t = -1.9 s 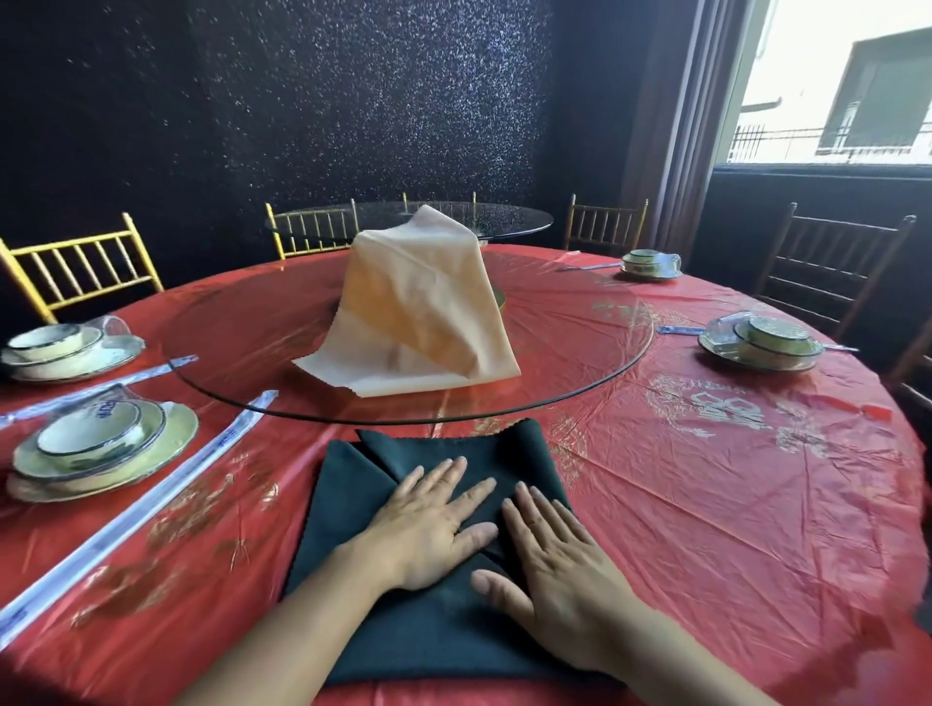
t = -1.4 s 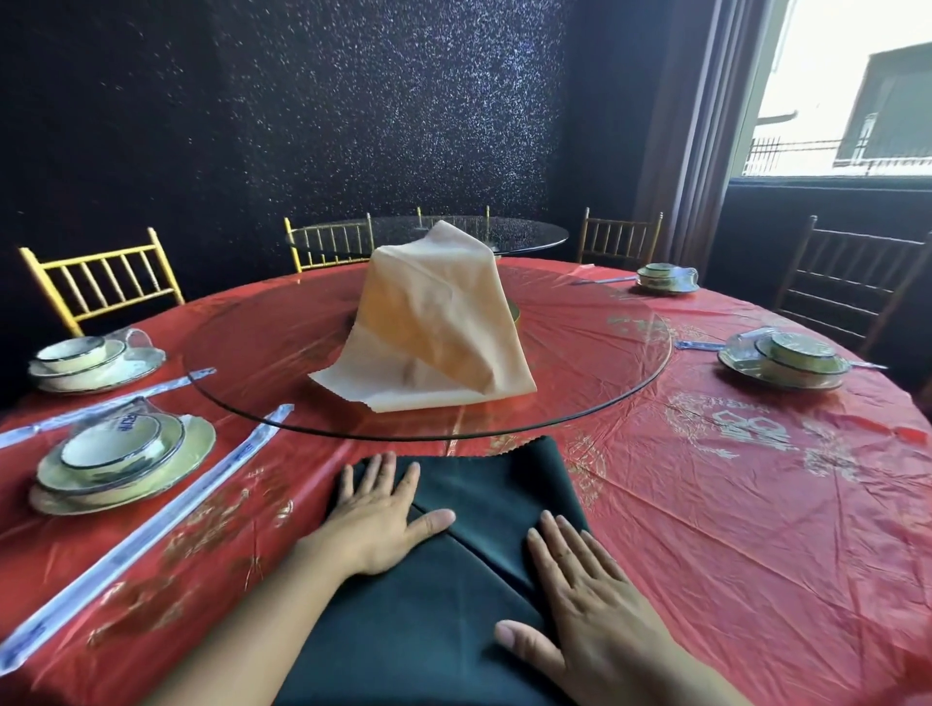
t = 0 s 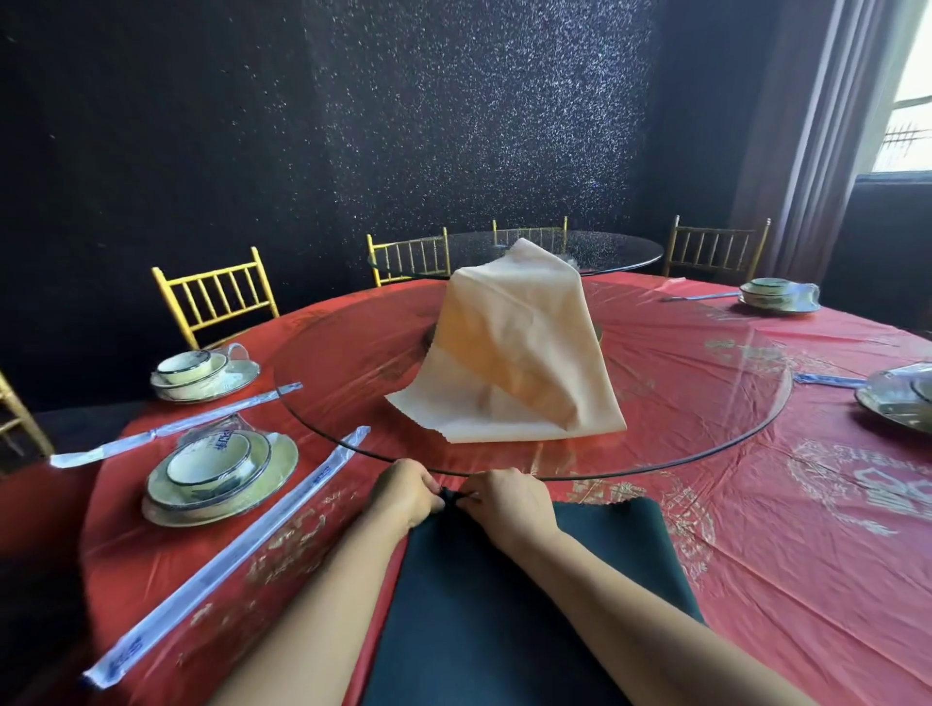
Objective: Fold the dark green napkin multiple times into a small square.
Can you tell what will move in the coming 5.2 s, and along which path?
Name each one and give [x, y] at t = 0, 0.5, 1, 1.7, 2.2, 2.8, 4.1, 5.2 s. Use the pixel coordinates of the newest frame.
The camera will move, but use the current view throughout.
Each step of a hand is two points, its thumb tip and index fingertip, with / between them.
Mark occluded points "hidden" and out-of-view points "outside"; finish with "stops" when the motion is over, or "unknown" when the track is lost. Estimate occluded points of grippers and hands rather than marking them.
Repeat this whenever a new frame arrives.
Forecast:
dark green napkin: [517, 614] [516, 613] [514, 606] [517, 556] [539, 472] [599, 408] [566, 536] [565, 524]
left hand: [440, 501]/[436, 491] [443, 493]/[441, 487] [464, 463]/[460, 458] [504, 342]/[496, 334] [521, 196]/[517, 198] [519, 107]/[588, 196] [559, 510]/[540, 466] [644, 658]/[621, 546]
right hand: [460, 492]/[464, 488] [462, 481]/[460, 473] [475, 461]/[467, 451] [507, 344]/[509, 350] [507, 204]/[562, 264] [585, 179]/[606, 212] [558, 377]/[571, 396] [687, 593]/[663, 493]

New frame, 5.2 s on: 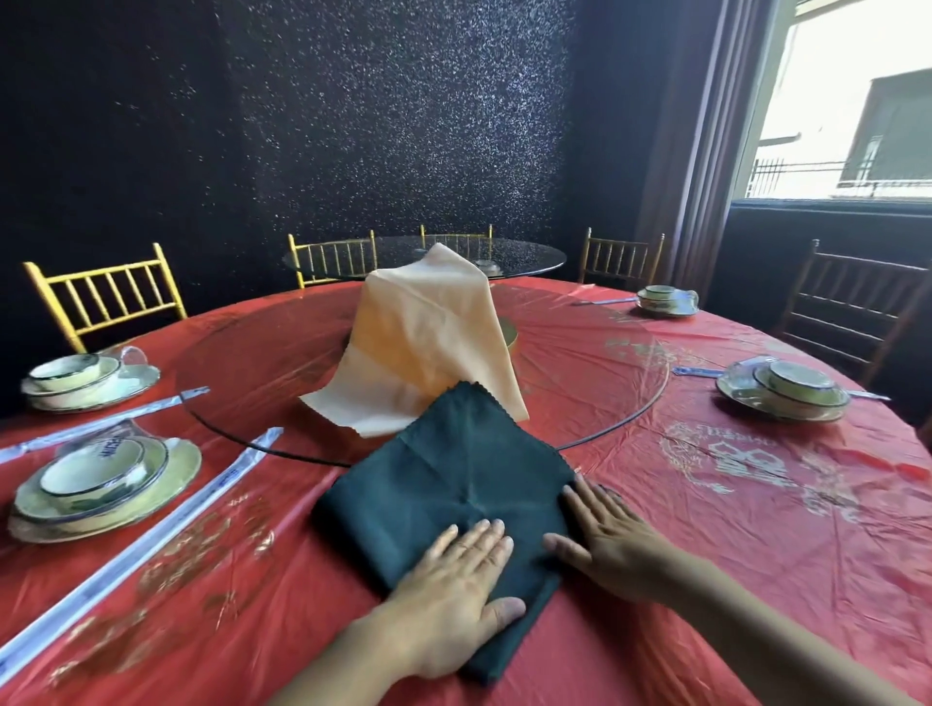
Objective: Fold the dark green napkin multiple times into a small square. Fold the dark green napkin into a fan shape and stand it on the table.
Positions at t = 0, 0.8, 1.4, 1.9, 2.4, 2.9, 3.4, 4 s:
dark green napkin: [469, 502] [469, 502] [471, 510] [476, 517] [484, 554] [479, 526] [482, 524] [492, 547]
left hand: [522, 607]/[516, 519] [403, 565]/[382, 481] [378, 585]/[397, 540] [358, 561]/[381, 560] [364, 570]/[374, 586] [373, 517]/[380, 505] [426, 489]/[411, 482] [440, 524]/[422, 523]
right hand: [560, 549]/[557, 471] [492, 556]/[497, 584] [574, 571]/[545, 535] [571, 544]/[560, 549] [600, 559]/[593, 565] [573, 503]/[572, 513] [576, 496]/[575, 493] [532, 501]/[548, 499]

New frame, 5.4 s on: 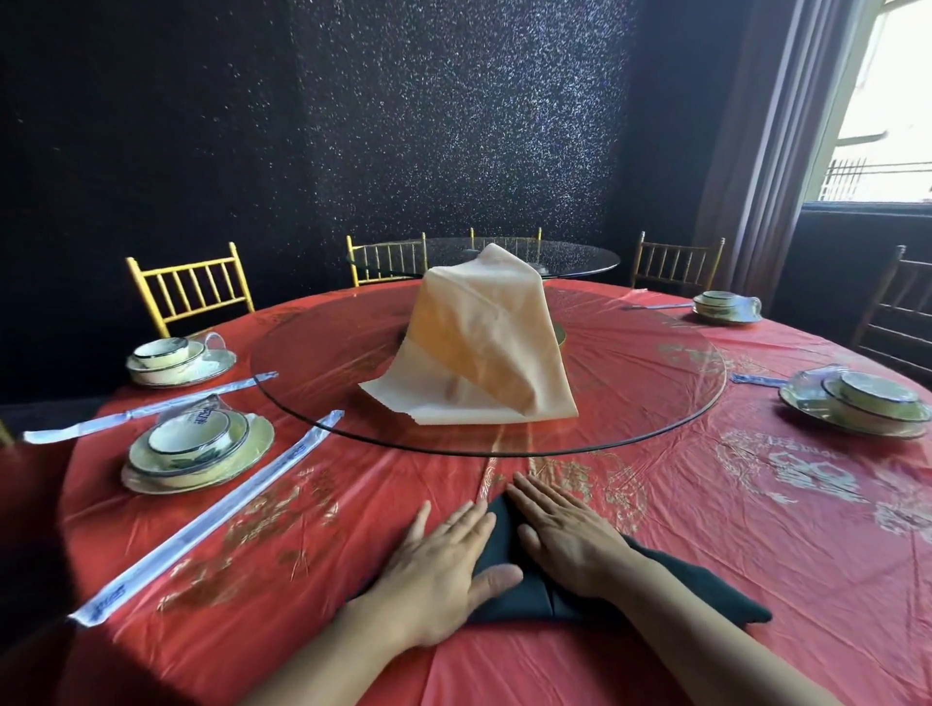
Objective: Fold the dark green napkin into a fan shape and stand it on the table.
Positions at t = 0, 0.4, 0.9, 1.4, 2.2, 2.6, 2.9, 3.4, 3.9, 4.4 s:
dark green napkin: [521, 575] [521, 575] [521, 575] [521, 575] [521, 575] [521, 575] [521, 575] [521, 575] [547, 569] [539, 569]
left hand: [521, 572]/[499, 495] [446, 643]/[430, 552] [571, 514]/[568, 475] [575, 552]/[571, 503] [571, 551]/[571, 502] [572, 548]/[571, 502] [568, 544]/[568, 495] [570, 548]/[567, 502] [602, 585]/[614, 539] [605, 590]/[613, 539]
right hand: [515, 519]/[504, 468] [517, 520]/[504, 470] [565, 499]/[550, 452] [635, 582]/[614, 495] [590, 552]/[573, 485] [697, 573]/[657, 488] [572, 532]/[552, 478] [608, 557]/[574, 483] [662, 579]/[682, 563] [677, 559]/[691, 548]

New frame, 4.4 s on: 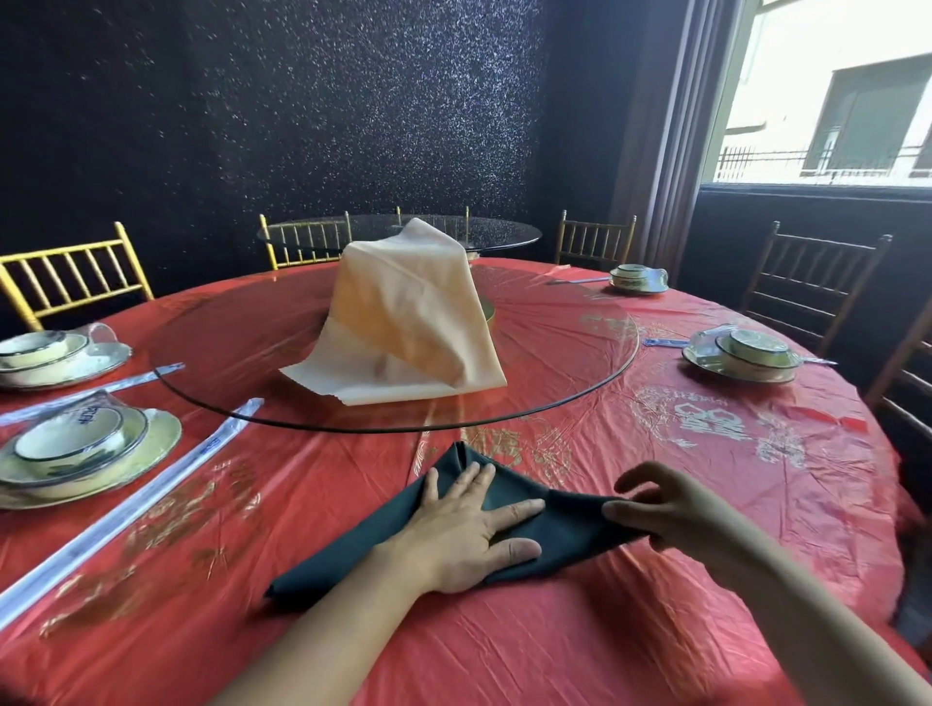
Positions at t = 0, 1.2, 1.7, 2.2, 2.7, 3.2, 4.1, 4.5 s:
dark green napkin: [473, 531] [453, 541] [450, 517] [448, 518] stops
left hand: [535, 542]/[542, 495] [500, 475]/[516, 455] [486, 562]/[498, 552] [479, 571]/[498, 558] [475, 537]/[477, 515] [472, 563]/[495, 538] [443, 573]/[465, 549] [449, 579]/[466, 567]
right hand: [598, 505]/[609, 494] [505, 558]/[491, 554] [521, 540]/[493, 509] [540, 554]/[515, 472] [500, 550]/[476, 476] [506, 569]/[492, 478] [504, 541]/[477, 506] [501, 551]/[481, 520]

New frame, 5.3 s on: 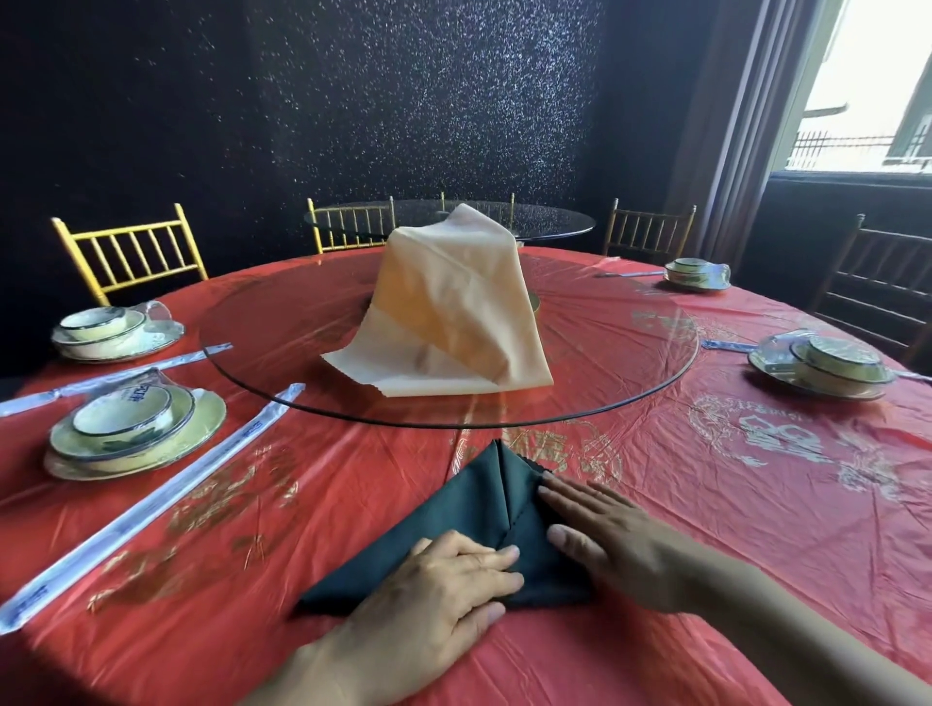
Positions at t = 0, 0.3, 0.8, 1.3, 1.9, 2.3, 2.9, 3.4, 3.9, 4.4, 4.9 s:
dark green napkin: [481, 531] [479, 536] [483, 536] [478, 539] [511, 531] [513, 530] [516, 530] [526, 529] stops
left hand: [505, 616]/[525, 586] [501, 640]/[511, 581] [476, 648]/[478, 605] [399, 567]/[361, 531] [475, 595]/[476, 518] [502, 595]/[512, 563] [500, 611]/[490, 608] [511, 545]/[527, 527] [487, 546]/[492, 536] [500, 540]/[509, 522] [521, 517]/[528, 517]
right hand: [575, 547]/[530, 470] [571, 550]/[538, 465] [523, 612]/[496, 584] [495, 627]/[471, 595] [496, 638]/[467, 576] [525, 545]/[528, 542] [560, 564]/[552, 547] [560, 518]/[517, 493] [540, 543]/[518, 509] [552, 544]/[549, 531] [569, 545]/[564, 532]

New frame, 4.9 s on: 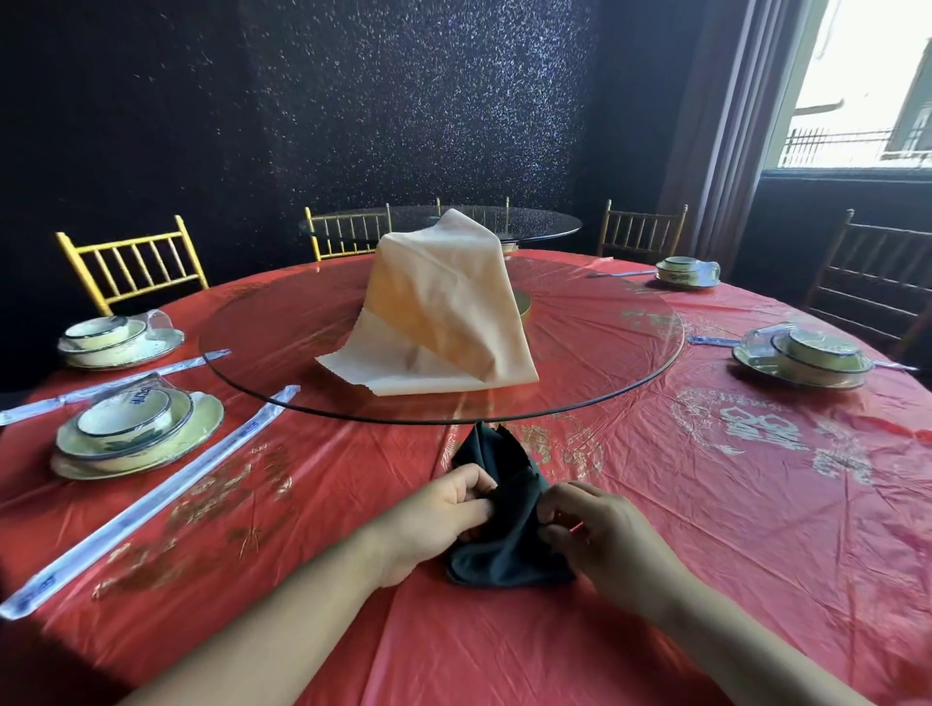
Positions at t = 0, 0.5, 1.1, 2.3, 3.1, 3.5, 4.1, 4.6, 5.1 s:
left hand: [502, 504]/[508, 504] [526, 516]/[538, 501] [545, 591]/[526, 542] [546, 574]/[508, 493] [524, 548]/[492, 550] [501, 545]/[452, 566] [463, 519]/[460, 522] [527, 603]/[516, 506] [524, 541]/[497, 477]
right hand: [547, 529]/[541, 516] [551, 528]/[547, 526] [540, 518]/[538, 504] [536, 487]/[523, 480] [526, 553]/[523, 565] [527, 557]/[521, 560] [521, 555]/[526, 572] [526, 530]/[540, 553] [520, 519]/[512, 462]

